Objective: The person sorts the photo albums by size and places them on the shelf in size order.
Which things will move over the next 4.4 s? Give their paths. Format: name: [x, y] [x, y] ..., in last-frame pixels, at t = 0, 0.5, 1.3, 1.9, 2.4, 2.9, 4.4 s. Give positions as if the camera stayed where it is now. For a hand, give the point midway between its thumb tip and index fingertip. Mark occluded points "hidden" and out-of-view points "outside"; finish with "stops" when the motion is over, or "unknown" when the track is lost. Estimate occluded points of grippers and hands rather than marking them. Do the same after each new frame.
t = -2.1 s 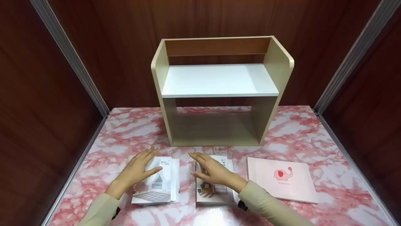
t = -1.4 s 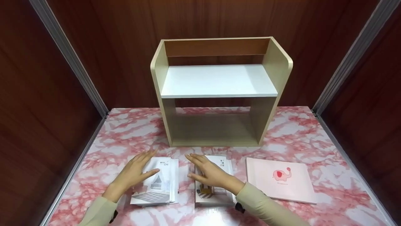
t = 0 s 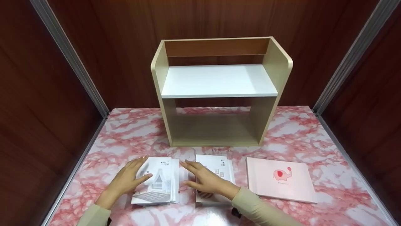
left hand: [153, 163] [151, 164] [148, 168] [148, 172] stops
right hand: [186, 170] [183, 172] [178, 175] [177, 177] [175, 180] [173, 182] [170, 185]

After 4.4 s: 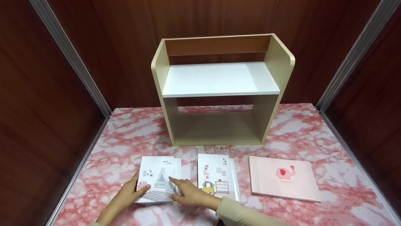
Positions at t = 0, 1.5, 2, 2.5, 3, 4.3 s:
left hand: [150, 174] [148, 174] [146, 175] stops

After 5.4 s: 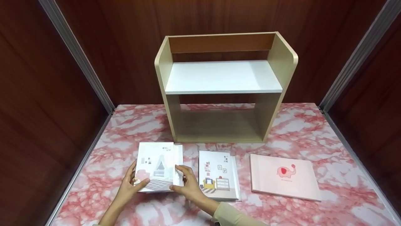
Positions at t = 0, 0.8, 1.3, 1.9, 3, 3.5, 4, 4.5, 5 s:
stack of white photo albums with curtain cover: [159, 167] [161, 164] [162, 162] [164, 159] [166, 156] [168, 155] [169, 154] [170, 152] [171, 151]
left hand: [146, 167] [146, 165] [147, 165] [148, 162] [152, 160] [153, 162] stops
right hand: [176, 174] [177, 171] [179, 170] [180, 169] [181, 169] [183, 167] [184, 166] stops

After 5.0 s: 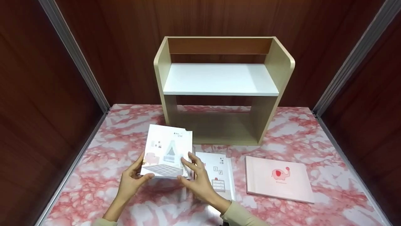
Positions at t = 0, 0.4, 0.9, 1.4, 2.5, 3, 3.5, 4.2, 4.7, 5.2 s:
stack of white photo albums with curtain cover: [168, 151] [169, 150] [171, 149] [172, 148] [174, 146] [175, 146] [177, 144] [178, 142] [179, 140] [181, 139]
left hand: [152, 162] [153, 161] [154, 160] [155, 159] [159, 157] [159, 157] [161, 155] [162, 154] [162, 152] [164, 151]
right hand: [182, 165] [184, 164] [185, 163] [186, 162] [190, 161] [191, 161] [193, 159] [194, 158] [194, 157] [196, 156]

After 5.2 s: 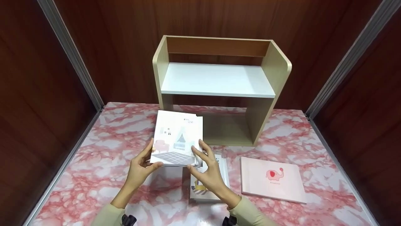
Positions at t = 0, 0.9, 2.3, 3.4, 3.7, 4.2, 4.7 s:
stack of white photo albums with curtain cover: [178, 139] [179, 136] [180, 131] [182, 124] [182, 123] [182, 121] [183, 119]
left hand: [160, 150] [162, 148] [161, 144] [162, 140] [162, 138] [163, 136] [164, 134]
right hand: [193, 155] [195, 153] [196, 148] [199, 144] [199, 142] [199, 140] [200, 138]

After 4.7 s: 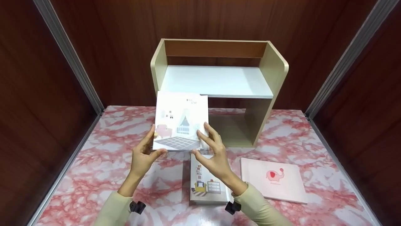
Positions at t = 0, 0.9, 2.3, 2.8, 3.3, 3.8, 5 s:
stack of white photo albums with curtain cover: [181, 121] [183, 118] [184, 112] [184, 112] [184, 110] [184, 109] [184, 106]
left hand: [163, 136] [165, 133] [165, 127] [165, 126] [166, 124] [167, 122] [167, 119]
right hand: [199, 140] [200, 136] [202, 131] [203, 130] [204, 128] [205, 127] [205, 124]

